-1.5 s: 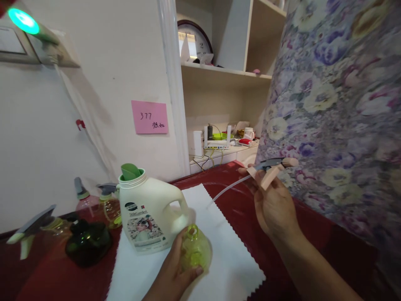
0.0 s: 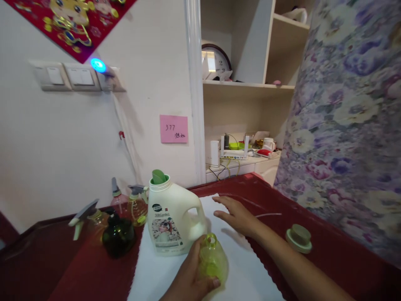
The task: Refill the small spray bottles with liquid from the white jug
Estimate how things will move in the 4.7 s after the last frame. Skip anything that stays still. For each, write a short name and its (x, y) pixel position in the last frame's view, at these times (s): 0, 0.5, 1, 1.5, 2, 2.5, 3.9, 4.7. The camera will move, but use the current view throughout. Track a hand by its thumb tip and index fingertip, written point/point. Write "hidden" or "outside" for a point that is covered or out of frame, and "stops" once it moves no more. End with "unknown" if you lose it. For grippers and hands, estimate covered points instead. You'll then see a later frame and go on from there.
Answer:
yellow-green translucent bottle: (212, 261) (182, 280) (113, 290) (154, 251) (156, 255) (156, 254) stops
white jug with green spout: (173, 216) (172, 217) (167, 220) (204, 212) (196, 214) (188, 216) (182, 216) (184, 215)
left hand: (215, 284)/(207, 237) (182, 297)/(184, 249) outside/(114, 260) (159, 265)/(150, 237) (160, 269)/(151, 240) (160, 269)/(151, 240) stops
right hand: (215, 212)/(212, 199) (187, 206)/(191, 207) (189, 199)/(196, 207) (212, 194)/(221, 192) unknown

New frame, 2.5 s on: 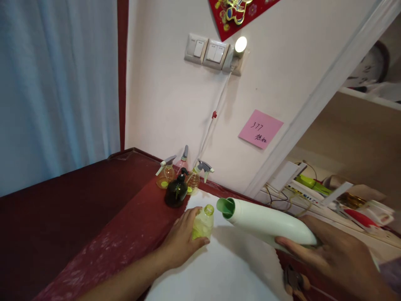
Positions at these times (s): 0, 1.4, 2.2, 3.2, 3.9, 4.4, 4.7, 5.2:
right hand: (281, 236)/(299, 238) (275, 237)/(297, 233) (276, 238)/(299, 234) (278, 238)/(300, 232) (280, 238)/(301, 233) (279, 237)/(302, 234) (280, 240)/(302, 232) (281, 238)/(302, 229)

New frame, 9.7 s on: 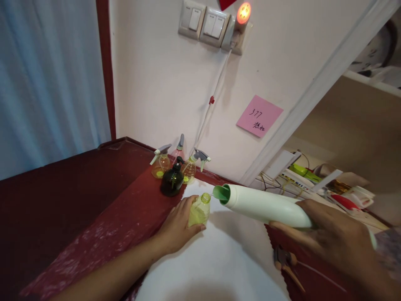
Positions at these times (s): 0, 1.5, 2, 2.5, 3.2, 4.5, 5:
yellow-green translucent bottle: (199, 212) hidden hidden (193, 206) (198, 213) (197, 215) (192, 214)
gray and pink spray head: (283, 259) (283, 259) (283, 259) (304, 240) (286, 176) (206, 197) (203, 189)
white jug with green spout: (279, 209) (243, 185) stops
right hand: (275, 224)/(297, 219) (259, 185)/(253, 190) (282, 232)/(284, 228) (312, 244)/(304, 240) (271, 175)/(263, 162) (203, 199)/(205, 194) (201, 197)/(203, 191)

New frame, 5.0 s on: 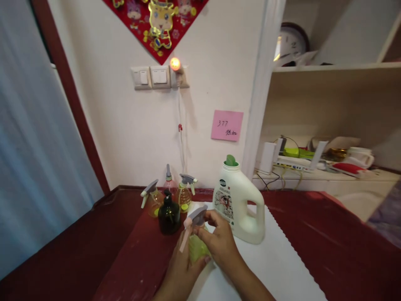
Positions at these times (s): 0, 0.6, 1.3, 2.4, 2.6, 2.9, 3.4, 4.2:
yellow-green translucent bottle: (197, 247) (201, 244) (200, 244) (206, 248) stops
gray and pink spray head: (195, 217) (202, 217) (190, 212) stops
left hand: (204, 254)/(190, 223) (204, 249)/(195, 223) (206, 252)/(194, 222) (205, 222)/(200, 212) (207, 220)/(200, 209) (203, 221)/(204, 216) stops
right hand: (195, 227)/(196, 219) (211, 226)/(200, 196) (198, 218)/(196, 217) stops

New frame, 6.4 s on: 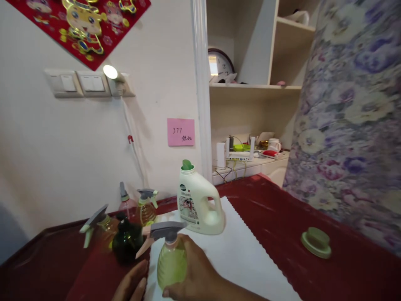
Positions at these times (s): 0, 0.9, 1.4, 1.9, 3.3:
yellow-green translucent bottle: (172, 267) (247, 194) (246, 193) (246, 201) (246, 201)
gray and pink spray head: (164, 231) (247, 173) (244, 174) (246, 179) (246, 179)
dark green pump bottle: (127, 242) (127, 242) (127, 242) (127, 242) (129, 285)
right hand: outside/(172, 244) (244, 190)/(246, 185) (242, 193)/(250, 184) (248, 215)/(247, 207) outside/(131, 257)

